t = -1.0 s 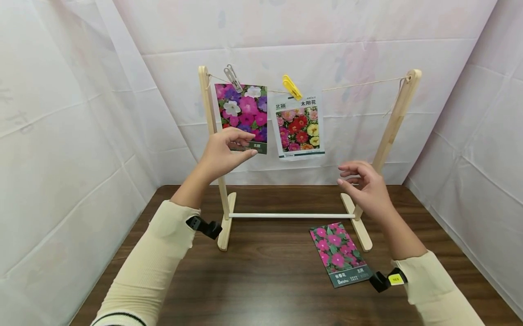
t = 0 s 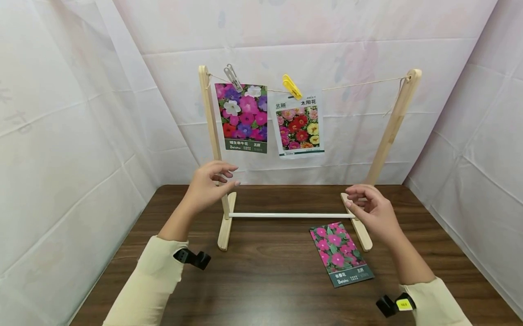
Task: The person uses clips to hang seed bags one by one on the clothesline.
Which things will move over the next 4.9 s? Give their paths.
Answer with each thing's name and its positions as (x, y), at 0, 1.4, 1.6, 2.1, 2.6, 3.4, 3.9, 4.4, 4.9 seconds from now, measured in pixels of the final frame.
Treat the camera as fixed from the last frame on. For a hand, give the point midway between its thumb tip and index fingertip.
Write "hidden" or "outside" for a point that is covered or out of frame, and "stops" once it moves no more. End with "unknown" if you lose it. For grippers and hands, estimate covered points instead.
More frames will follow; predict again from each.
pink-flower seed packet with dark green label: (340, 254) (340, 254) (340, 254) (340, 254) (341, 251) (330, 265) (330, 257) stops
left hand: (231, 176) (200, 216) (198, 222) (188, 226) (168, 233) (164, 238) (165, 241) (163, 243) (163, 246)
right hand: (341, 198) (353, 231) (354, 236) (355, 249) (352, 258) (340, 258) stops

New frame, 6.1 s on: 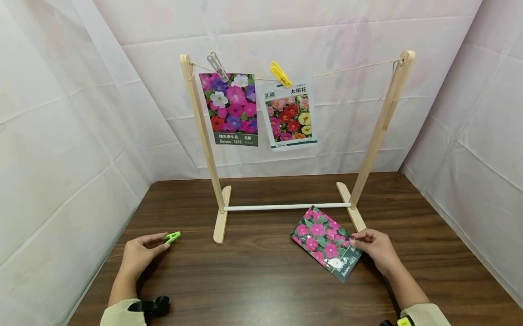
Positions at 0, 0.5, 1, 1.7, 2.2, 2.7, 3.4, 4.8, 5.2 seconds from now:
pink-flower seed packet with dark green label: (327, 243) (325, 231) (322, 222) (324, 216) (326, 211) (330, 202) (334, 192) (346, 170) (347, 166)
green clothespin: (172, 237) (181, 229) (201, 218) (216, 212) (226, 209) (242, 203) (271, 191) (300, 150) (305, 139)
left hand: (160, 240) (169, 232) (190, 222) (204, 214) (214, 211) (231, 203) (260, 191) (290, 148) (297, 136)
right hand: (345, 241) (343, 235) (342, 227) (345, 223) (348, 219) (352, 214) (358, 207) (368, 188) (370, 184)

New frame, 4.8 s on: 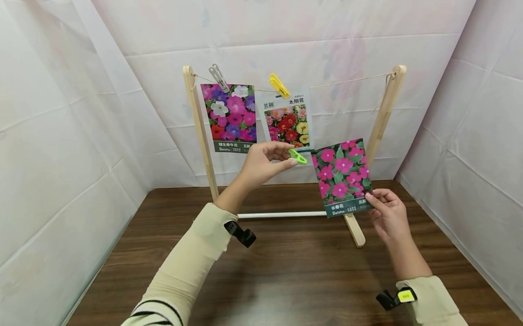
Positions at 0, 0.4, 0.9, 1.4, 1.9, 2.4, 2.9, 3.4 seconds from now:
pink-flower seed packet with dark green label: (342, 177) (344, 173) (345, 168) (355, 155) (352, 143) (346, 138) (345, 132) (346, 127)
green clothespin: (298, 158) (303, 146) (311, 128) (321, 107) (331, 100) (333, 81) (339, 81) (344, 90)
left hand: (288, 155) (295, 144) (304, 126) (316, 105) (322, 95) (324, 72) (332, 71) (337, 77)
right hand: (364, 195) (367, 191) (368, 185) (377, 174) (374, 162) (368, 157) (366, 151) (366, 146)

